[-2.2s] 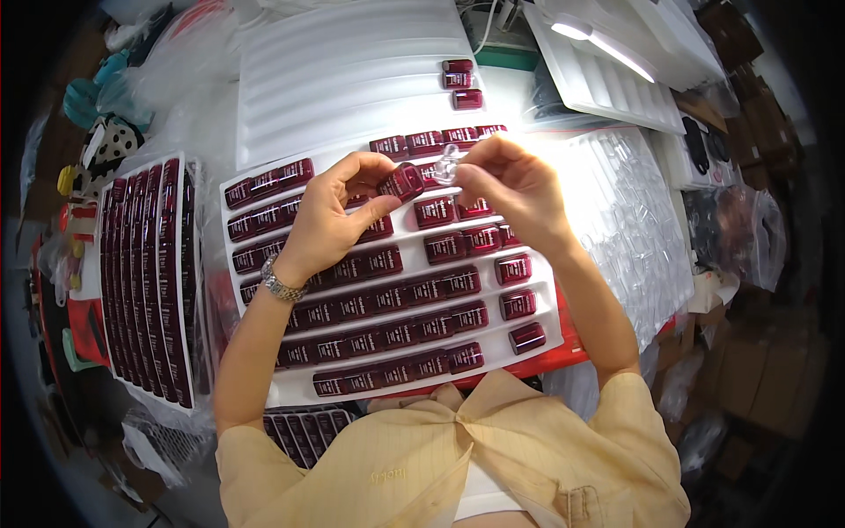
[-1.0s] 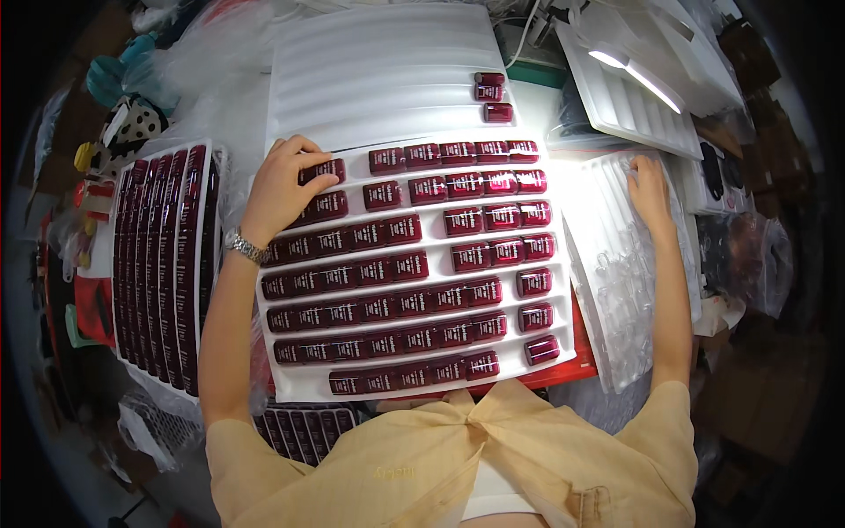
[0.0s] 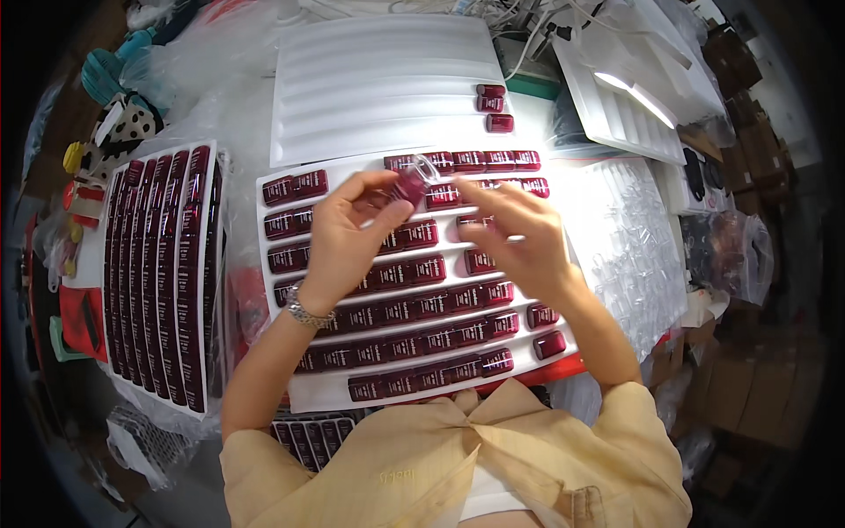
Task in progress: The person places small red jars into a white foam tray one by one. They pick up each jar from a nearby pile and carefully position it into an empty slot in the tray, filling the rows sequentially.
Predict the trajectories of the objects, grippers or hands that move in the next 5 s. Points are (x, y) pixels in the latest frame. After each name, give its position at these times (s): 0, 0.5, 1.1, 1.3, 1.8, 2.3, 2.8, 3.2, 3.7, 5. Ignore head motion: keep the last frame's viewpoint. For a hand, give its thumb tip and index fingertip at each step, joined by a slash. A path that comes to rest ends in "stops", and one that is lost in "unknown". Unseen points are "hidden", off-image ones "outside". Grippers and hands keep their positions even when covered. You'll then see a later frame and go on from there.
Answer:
dark red jar: (411, 185) (368, 172) stops
dark red jar: (347, 209) (351, 209) (389, 226) (370, 205) stops
dark red jar: hidden hidden hidden hidden (311, 215) (405, 274) (337, 212) stops
dark red jar: (309, 183) (309, 183) (309, 183) (309, 183) (309, 183) (309, 183) (309, 183) (366, 188) (336, 177) (338, 178)
dark red jar: (277, 191) (277, 191) (277, 191) (277, 191) (277, 191) (277, 191) (277, 191) (277, 191) hidden (311, 175)
clear plastic insert: hidden hidden hidden hidden (600, 181) (427, 267) hidden hidden hidden hidden
clear plastic insert: hidden hidden hidden hidden hidden hidden (454, 209) (402, 182) hidden hidden
left hand: (404, 205)/(396, 173) (359, 198)/(356, 169) (384, 247)/(378, 212) (364, 219)/(361, 194) (313, 223)/(316, 196) (403, 287)/(407, 257) (341, 214)/(338, 189) (370, 201)/(361, 171) (331, 184)/(331, 161) (315, 186)/(311, 159)
right hand: (486, 210)/(482, 177) (618, 204)/(614, 195) (522, 216)/(534, 162) (621, 199)/(630, 181) (621, 173)/(606, 165) (433, 269)/(431, 251) (462, 199)/(434, 185) (411, 172)/(405, 144) (468, 269)/(470, 232) (621, 240)/(623, 236)

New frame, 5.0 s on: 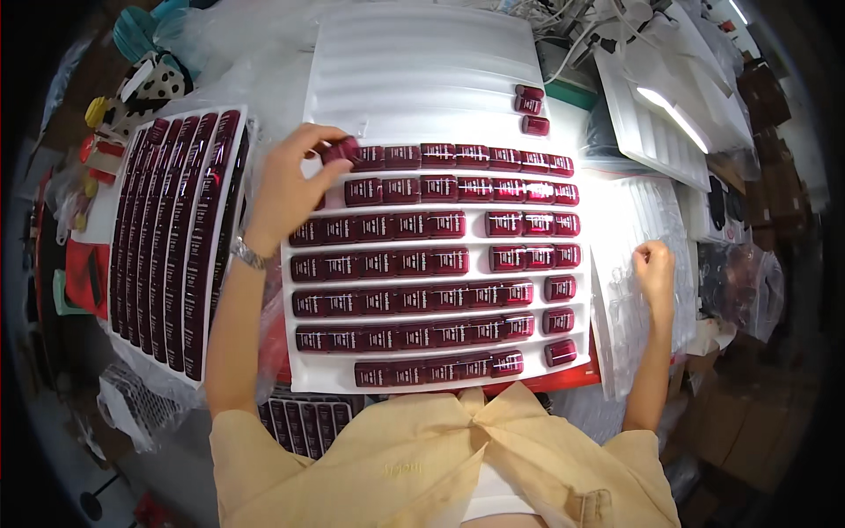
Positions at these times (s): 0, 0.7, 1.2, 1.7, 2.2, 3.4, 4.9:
dark red jar: (339, 153) (316, 137) (324, 169) (334, 160) stops
dark red jar: (303, 198) (303, 198) (303, 198) (303, 198) (358, 218) (325, 194) (325, 194)
dark red jar: (409, 226) (409, 226) (409, 226) hidden hidden hidden (509, 253)
clear plastic insert: hidden (374, 248) (374, 248) (365, 254) (393, 214) hidden hidden
left hand: (342, 164)/(341, 137) (317, 152)/(310, 128) (318, 175)/(322, 146) (337, 171)/(335, 144) (360, 230)/(340, 198) (443, 233)/(444, 208) (504, 270)/(494, 230)
right hand: (637, 254)/(640, 250) (355, 117)/(367, 100) (314, 142)/(306, 122) (360, 275)/(345, 243) (388, 215)/(380, 194) (646, 239)/(653, 225) (532, 233)/(530, 207)

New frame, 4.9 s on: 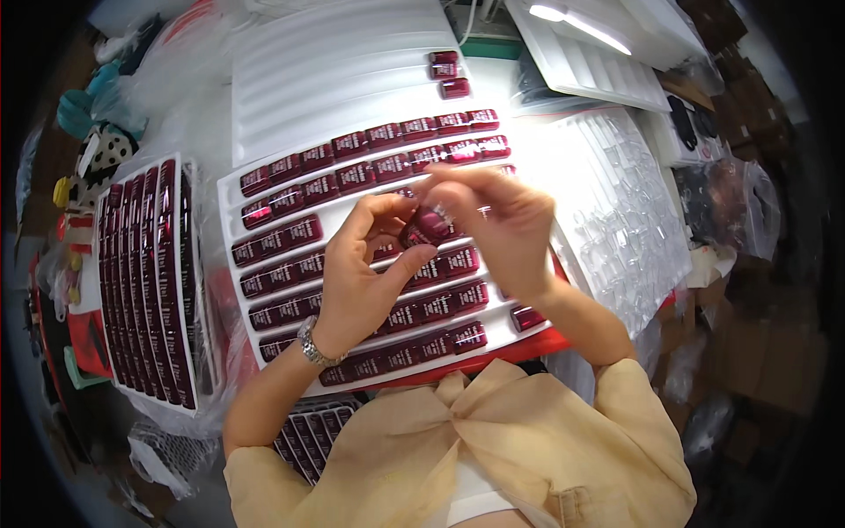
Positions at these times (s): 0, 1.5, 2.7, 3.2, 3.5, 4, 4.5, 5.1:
dark red jar: (426, 226) (372, 207) stops
dark red jar: (305, 230) (325, 226) (331, 221) stops
dark red jar: (246, 252) (246, 252) (247, 253) (325, 293) (339, 314) (267, 247) (258, 249) (258, 249)
dark red jar: (378, 247) (378, 247) (378, 247) (378, 247) (378, 247) (378, 247) (414, 271) (404, 240)
clear plastic insert: hidden hidden hidden (485, 238) (363, 306) hidden hidden hidden
left hand: (427, 245)/(407, 206) (323, 240)/(310, 207) (268, 257)/(260, 225) (343, 302)/(321, 268) (343, 322)/(328, 290) (295, 241)/(282, 213) (415, 290)/(410, 254) (340, 272)/(335, 242)
right hand: (436, 198)/(428, 172) (441, 208)/(422, 192) (584, 242)/(590, 227) (487, 251)/(484, 237) (362, 324)/(349, 264) (484, 212)/(475, 185) (437, 274)/(440, 235) (601, 204)/(600, 200)

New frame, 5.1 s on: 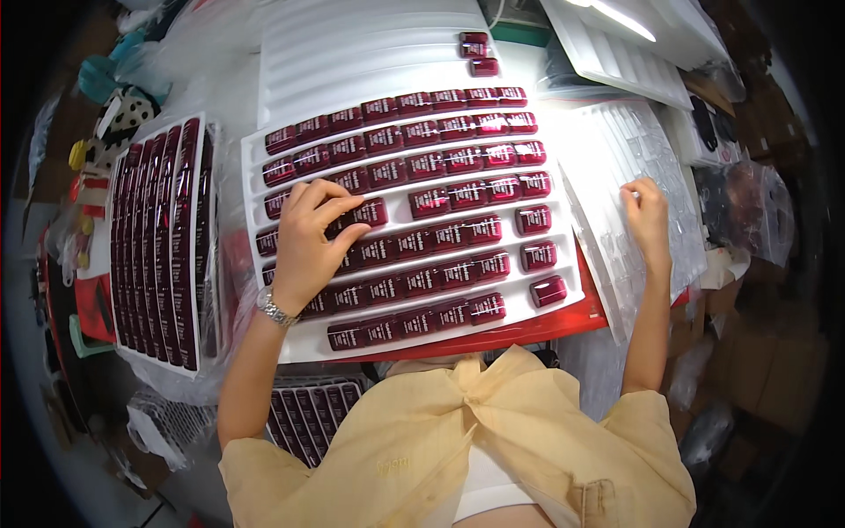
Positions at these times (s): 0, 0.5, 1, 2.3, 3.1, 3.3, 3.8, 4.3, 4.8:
dark red jar: (366, 214) (437, 264) (403, 206) stops
dark red jar: (332, 223) (332, 223) (339, 223) (361, 216) stops
dark red jar: (298, 233) (298, 233) hidden (299, 231) (319, 234) (321, 225) stops
dark red jar: (267, 243) (267, 243) (267, 243) (267, 243) (325, 263) (342, 270) (391, 286) (295, 221) (286, 235)
clear plastic insert: hidden hidden hidden (651, 206) (337, 223) hidden hidden hidden hidden
clear plastic insert: hidden hidden hidden hidden hidden (499, 169) (410, 280) hidden hidden
left hand: (361, 233)/(359, 201) (429, 282)/(419, 244) (362, 234)/(354, 194) (290, 246)/(286, 218) (330, 259)/(315, 229) (321, 243)/(313, 215) (388, 299)/(374, 259) (295, 228)/(286, 206) (471, 230)/(462, 210)
right hand: (622, 192)/(622, 188) (494, 236)/(505, 183) (621, 237)/(622, 227) (635, 205)/(646, 200) (440, 210)/(435, 202) (474, 178)/(463, 164) (404, 268)/(382, 215) (623, 188)/(631, 164) (610, 187)/(615, 175)

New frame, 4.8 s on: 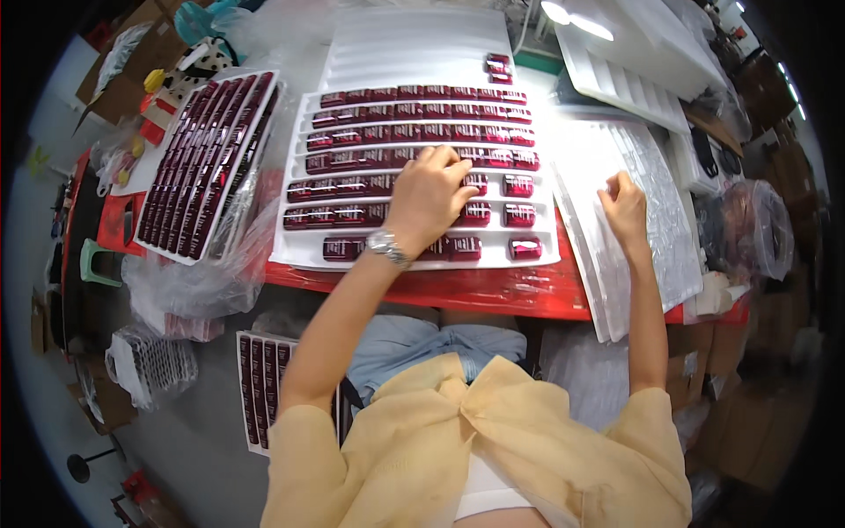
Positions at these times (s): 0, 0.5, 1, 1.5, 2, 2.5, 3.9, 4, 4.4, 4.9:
dark red jar: (473, 185) (497, 204) (482, 191) (501, 182) stops
dark red jar: hidden hidden hidden (443, 183) (456, 183) (471, 186) stops
dark red jar: hidden hidden hidden hidden hidden (417, 182) (439, 187) stops
dark red jar: hidden hidden hidden hidden hidden hidden (410, 205) (409, 207) (414, 210) (418, 223)
clear plastic insert: hidden hidden hidden hidden hidden hidden (473, 191) (477, 196) (458, 200) (442, 213)
left hand: (466, 188)/(461, 171) (493, 223)/(486, 200) (477, 211)/(479, 182) (437, 202)/(437, 170) (446, 203)/(443, 179) (409, 201)/(405, 177) (423, 212)/(418, 190) (418, 219)/(413, 189) (435, 238)/(406, 193) (446, 247)/(429, 204)
right hand: (604, 193)/(609, 182) (521, 215)/(528, 212) (544, 223)/(543, 196) (611, 189)/(608, 184) (583, 188)/(601, 167) (627, 198)/(629, 191) (483, 173)/(485, 169) (481, 177)/(483, 174) (461, 184)/(466, 181) (457, 201)/(457, 209)

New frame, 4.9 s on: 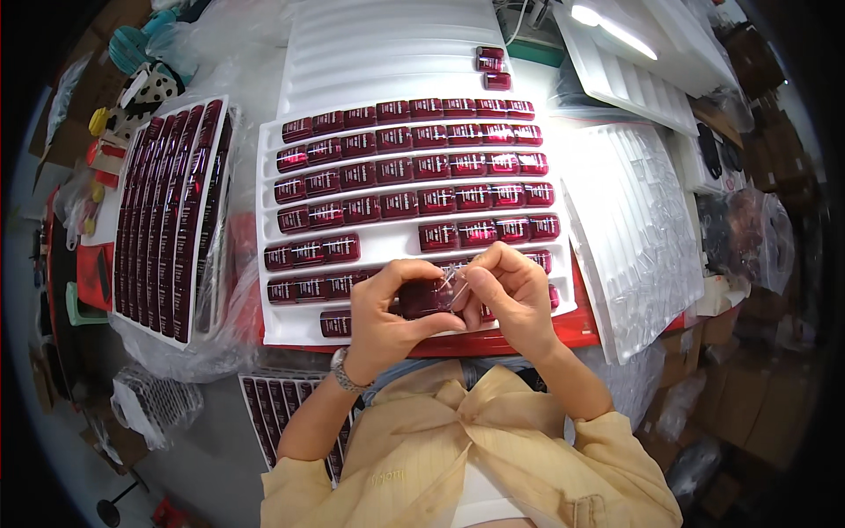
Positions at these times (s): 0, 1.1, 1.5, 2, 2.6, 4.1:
dark red jar: (425, 297) (403, 240) stops
dark red jar: (342, 248) (387, 261) (409, 267) (386, 257) (362, 248) (362, 248)
dark red jar: (308, 253) (308, 253) (308, 253) (341, 248) (309, 255) (376, 289)
left hand: (459, 320)/(433, 268) (402, 257)/(391, 225) (420, 282)/(400, 245) (349, 266)/(342, 234) (306, 268)/(295, 246) (399, 296)/(387, 280)
right hand: (470, 273)/(470, 279) (638, 171)/(647, 156) (514, 230)/(506, 199) (610, 178)/(604, 167) (638, 137)/(658, 139) (404, 230)/(406, 221)

